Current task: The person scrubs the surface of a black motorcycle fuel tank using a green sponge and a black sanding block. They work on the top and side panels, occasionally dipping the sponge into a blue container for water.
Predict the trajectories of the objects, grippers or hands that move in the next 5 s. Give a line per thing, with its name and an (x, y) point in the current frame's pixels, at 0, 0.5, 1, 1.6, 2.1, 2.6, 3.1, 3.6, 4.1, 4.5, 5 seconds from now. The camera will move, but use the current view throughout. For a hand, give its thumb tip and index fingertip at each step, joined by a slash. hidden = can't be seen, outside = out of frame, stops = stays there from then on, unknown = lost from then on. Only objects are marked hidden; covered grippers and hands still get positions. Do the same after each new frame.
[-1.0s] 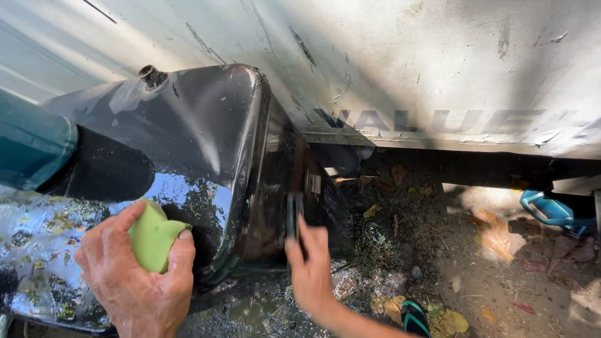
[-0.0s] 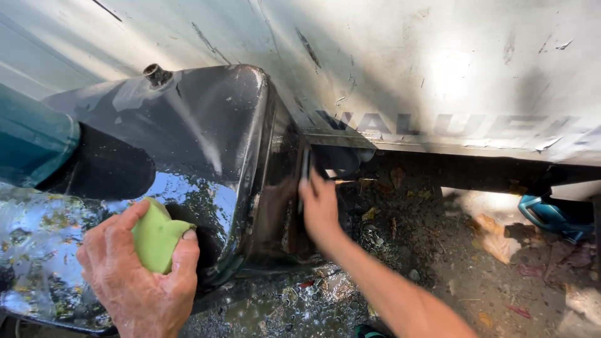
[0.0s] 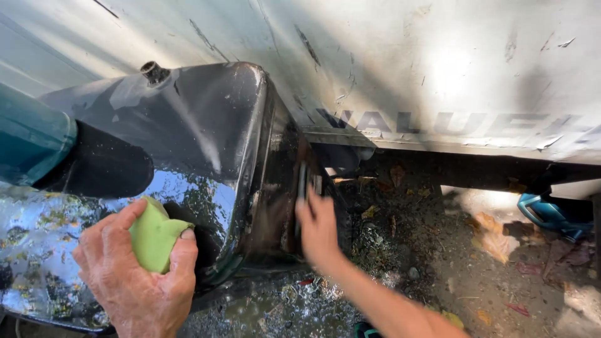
black sanding block: (301, 192) (302, 240) (314, 242) (303, 247) (303, 239) (313, 220) (322, 220) (305, 187) (300, 192) (295, 216) (296, 212)
right hand: (303, 202)/(310, 184) (299, 255)/(308, 230) (309, 252)/(316, 238) (299, 257)/(303, 244) (302, 252)/(308, 231) (312, 229)/(313, 216) (319, 223)/(318, 218) (306, 196)/(308, 179) (302, 203)/(310, 184) (292, 235)/(300, 208) (294, 233)/(299, 206)

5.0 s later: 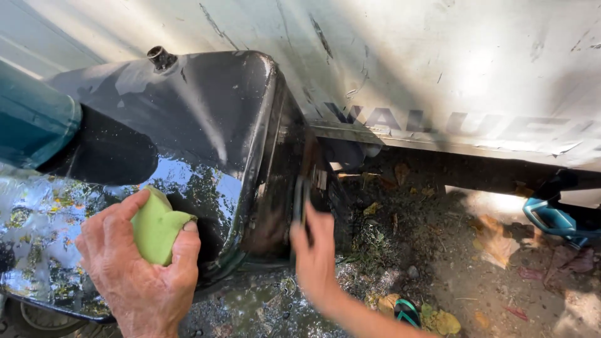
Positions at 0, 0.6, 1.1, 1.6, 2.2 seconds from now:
green sponge: (158, 227) (158, 226) (159, 226) (200, 181) hidden
black sanding block: (300, 207) (295, 227) (300, 214) (301, 199) (304, 237)
left hand: (189, 229)/(142, 195) (188, 228)/(142, 194) (189, 228)/(143, 194) (226, 184)/(197, 141) (297, 168)/(301, 150)
right hand: (298, 227)/(304, 200) (291, 246)/(299, 217) (297, 233)/(305, 204) (297, 220)/(308, 193) (300, 253)/(311, 231)

